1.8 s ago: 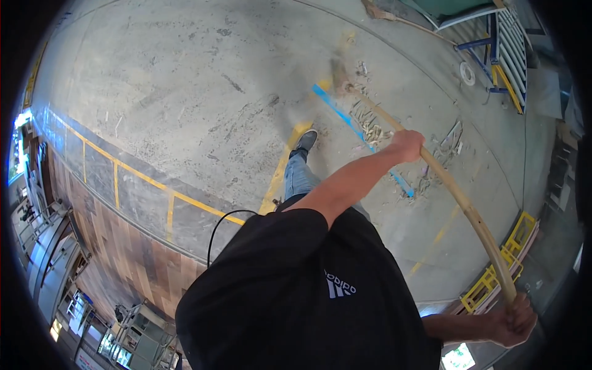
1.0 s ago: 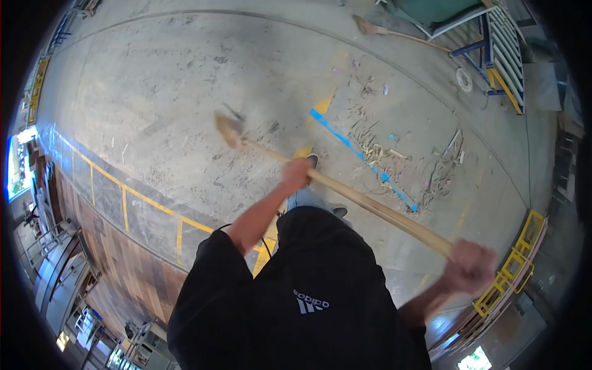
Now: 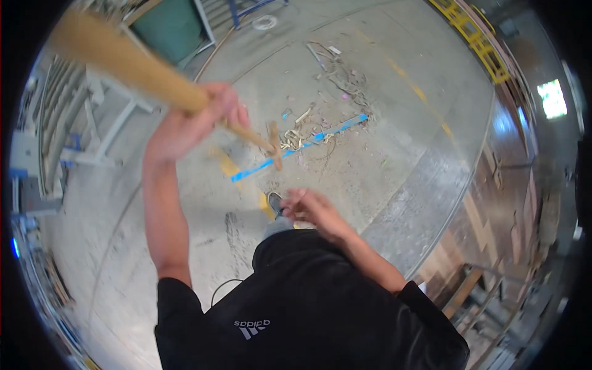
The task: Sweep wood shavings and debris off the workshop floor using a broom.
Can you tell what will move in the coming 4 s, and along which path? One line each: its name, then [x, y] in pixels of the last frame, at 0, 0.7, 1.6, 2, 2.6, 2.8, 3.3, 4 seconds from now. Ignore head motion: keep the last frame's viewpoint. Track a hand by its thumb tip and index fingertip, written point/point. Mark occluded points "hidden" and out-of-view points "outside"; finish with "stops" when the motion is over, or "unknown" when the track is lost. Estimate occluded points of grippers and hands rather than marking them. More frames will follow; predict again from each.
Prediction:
long wooden-handled broom: [227, 122] [365, 250] [288, 128] [273, 104] [381, 168] [393, 171] [365, 87] [415, 131]
long blue and white edging strip: [301, 147] [301, 147] [343, 115] [284, 98] stops
pile of wood shavings and debris: [298, 137] [298, 137] [291, 133] [254, 123] stops
left hand: [236, 94]/[229, 119] [323, 284]/[312, 279] [242, 113]/[223, 131] [148, 80]/[146, 108] [358, 130]/[356, 130] [393, 148]/[390, 147] [422, 35]/[410, 45] [425, 97]/[423, 103]
right hand: [307, 186]/[292, 190] [375, 238]/[370, 237] [271, 132]/[269, 133] [265, 108]/[260, 111] [378, 181]/[376, 182] [386, 179]/[386, 180] [324, 97]/[320, 101] [400, 144]/[400, 145]

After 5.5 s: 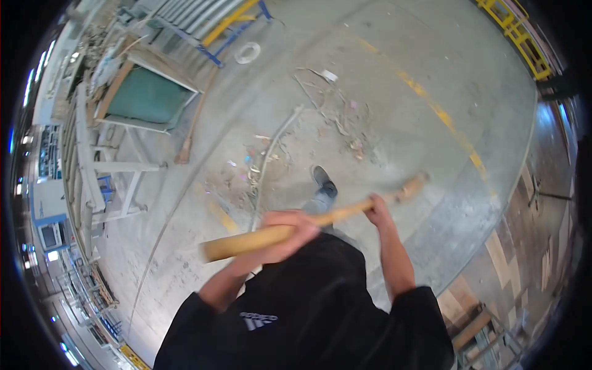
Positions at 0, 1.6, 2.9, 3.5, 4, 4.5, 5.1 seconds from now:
long wooden-handled broom: [356, 208] [380, 116] [352, 164] [348, 198] [403, 160] [366, 156] [475, 166]
left hand: [308, 235]/[308, 238] [381, 134]/[371, 127] [346, 247]/[349, 260] [338, 312]/[325, 322] [328, 293]/[313, 304] [350, 295]/[327, 294] [461, 159]/[460, 164]
right hand: [369, 198]/[368, 201] [362, 132]/[363, 133] [336, 170]/[340, 172] [338, 195]/[341, 197] [391, 162]/[392, 168] [340, 157]/[339, 162] [465, 167]/[463, 170]

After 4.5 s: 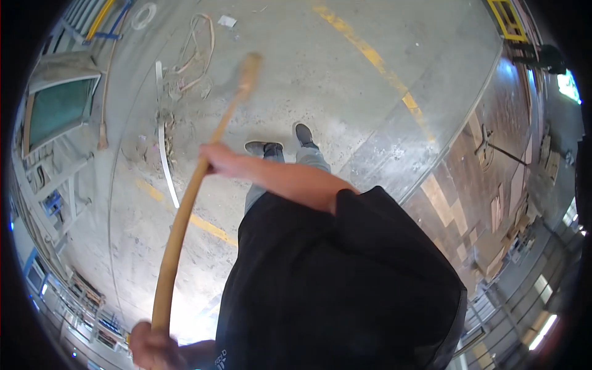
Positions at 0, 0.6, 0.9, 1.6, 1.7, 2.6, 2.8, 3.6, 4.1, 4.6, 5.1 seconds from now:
long wooden-handled broom: [201, 172] [378, 148] [355, 150] [369, 131] [331, 129] [264, 25] [266, 14] [105, 103] [109, 48] outside [136, 58]
pile of wood shavings and debris: [166, 134] [166, 134] [166, 134] [166, 134] [166, 134] [166, 134] [166, 134] [140, 115] stops
looped tan edging strip: [198, 51] [198, 51] [198, 51] [198, 51] [198, 51] [198, 51] [198, 51] [156, 33] [148, 32] [148, 32] [125, 47]
small white paper scrap: [228, 21] [228, 21] [228, 21] [228, 21] [228, 21] [228, 21] [228, 21] [228, 21] [228, 21] [228, 21] [175, 50]
left hand: [154, 345]/[152, 336] [318, 177]/[316, 182] [345, 238]/[337, 243] [316, 206]/[311, 218] [297, 246]/[299, 256] [179, 68]/[187, 73] [199, 34]/[205, 38] unknown
right hand: [199, 151]/[201, 156] [377, 133]/[374, 137] [332, 132]/[329, 134] [352, 114]/[350, 119] [309, 112]/[308, 117] [288, 20]/[291, 24] [285, 13]/[288, 14] [143, 126]/[148, 128] [162, 71]/[165, 74] outside [161, 75]/[164, 74]

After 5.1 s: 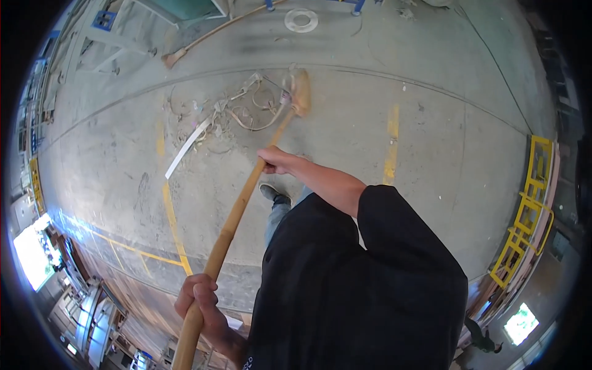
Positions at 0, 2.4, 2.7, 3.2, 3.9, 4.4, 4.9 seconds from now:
long wooden-handled broom: [256, 173] [248, 200] [247, 227] [103, 213] [159, 32] [170, 11] [170, 35]
looped tan edging strip: [260, 108] [195, 144] hidden hidden hidden hidden hidden
left hand: [199, 285]/[212, 293] [202, 356]/[219, 356] [178, 351]/[194, 348] unknown
right hand: [257, 156]/[259, 160] [238, 186]/[242, 188] [237, 209]/[245, 219] [131, 230]/[125, 216] [100, 39]/[109, 29] [132, 17]/[137, 18] [205, 157]/[207, 158]

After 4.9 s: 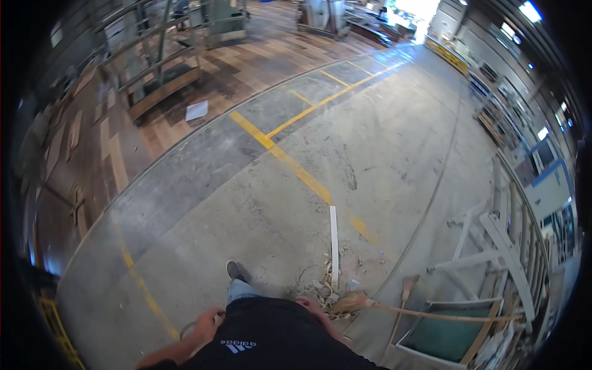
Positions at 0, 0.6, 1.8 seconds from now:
left hand: [225, 317]/[225, 312] [167, 260]/[169, 259] [136, 162]/[138, 165]
right hand: [308, 305]/[308, 301] [254, 272]/[257, 265] [175, 115]/[179, 120]

